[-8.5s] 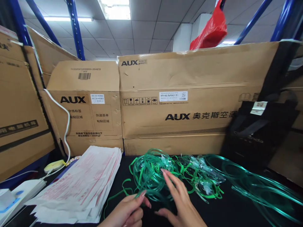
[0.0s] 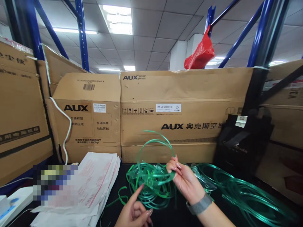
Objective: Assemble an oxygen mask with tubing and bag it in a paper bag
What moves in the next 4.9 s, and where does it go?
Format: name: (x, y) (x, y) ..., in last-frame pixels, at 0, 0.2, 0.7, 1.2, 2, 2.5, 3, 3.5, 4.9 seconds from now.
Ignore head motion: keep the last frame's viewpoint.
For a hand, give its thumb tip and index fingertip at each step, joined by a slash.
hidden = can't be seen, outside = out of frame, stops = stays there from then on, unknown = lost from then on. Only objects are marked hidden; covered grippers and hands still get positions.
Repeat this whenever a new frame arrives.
coil of green tubing: (157, 161) (150, 171) (151, 177) (145, 195) (168, 170) (198, 155) (146, 190) (157, 217) (166, 222)
left hand: (149, 208)/(143, 184) (159, 195)/(155, 180) (158, 218)/(153, 184) outside/(160, 212) (146, 192)/(146, 209) (149, 198)/(150, 197) (139, 186)/(137, 185) (147, 194)/(146, 189) (152, 200)/outside
right hand: (170, 161)/(178, 158) (164, 168)/(171, 165) (168, 177)/(172, 177) (164, 182)/(164, 191) (183, 166)/(189, 169) (213, 163)/(223, 164) (165, 185)/(162, 185) (165, 190)/(163, 173) (167, 198)/(153, 187)

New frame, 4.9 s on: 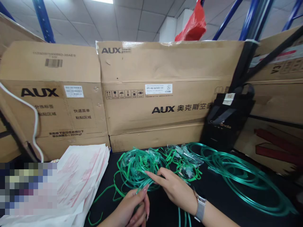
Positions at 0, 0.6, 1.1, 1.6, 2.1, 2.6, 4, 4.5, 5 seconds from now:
coil of green tubing: (161, 202) (190, 175) (241, 178) (236, 176) stops
clear oxygen mask with green strap: hidden hidden hidden hidden (154, 171) (160, 182) (150, 185) (154, 196) (150, 188)
left hand: (145, 184)/(149, 211) (154, 204)/(158, 193) (153, 195)/(158, 200) (152, 195)/(158, 201) (152, 193)/(158, 200) (143, 180)/(158, 197) (131, 178)/(133, 174) (148, 193)/(144, 180) (147, 189)/(143, 194)
right hand: (160, 179)/(146, 171) (212, 154)/(209, 137) (248, 157)/(247, 160) (218, 153)/(211, 150) (152, 183)/(154, 183) (166, 191)/(159, 193) (156, 176)/(159, 186) (155, 191)/(161, 197) (159, 171)/(157, 175)

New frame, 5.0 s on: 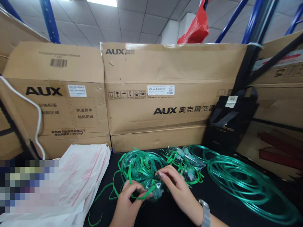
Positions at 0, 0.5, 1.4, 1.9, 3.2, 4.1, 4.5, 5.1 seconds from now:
left hand: (148, 191)/(144, 196) (147, 193)/(146, 198) (145, 192)/(146, 198) (145, 196)/(148, 202) (146, 198)/(147, 203) (146, 192)/(143, 198) stops
right hand: (161, 173)/(158, 177) (157, 184)/(158, 182) (157, 184)/(157, 190) (151, 188)/(155, 189) (154, 187)/(156, 187) (152, 192)/(158, 195) (151, 188)/(156, 192) (161, 202)/(161, 208)

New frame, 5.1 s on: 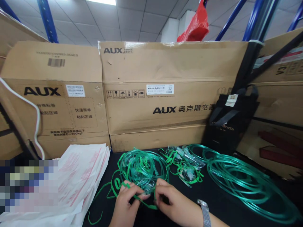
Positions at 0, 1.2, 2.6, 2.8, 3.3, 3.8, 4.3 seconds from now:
left hand: (145, 193)/(144, 199) (149, 195)/(149, 189) (151, 197)/(152, 200) (151, 197)/(152, 200) (152, 196)/(154, 195) (151, 195)/(153, 194) (151, 197)/(154, 198)
right hand: (160, 202)/(160, 208) (154, 185)/(152, 191) (154, 186)/(152, 194) (154, 186)/(152, 193) (154, 182)/(153, 188) (153, 186)/(152, 194) (153, 183)/(154, 192)

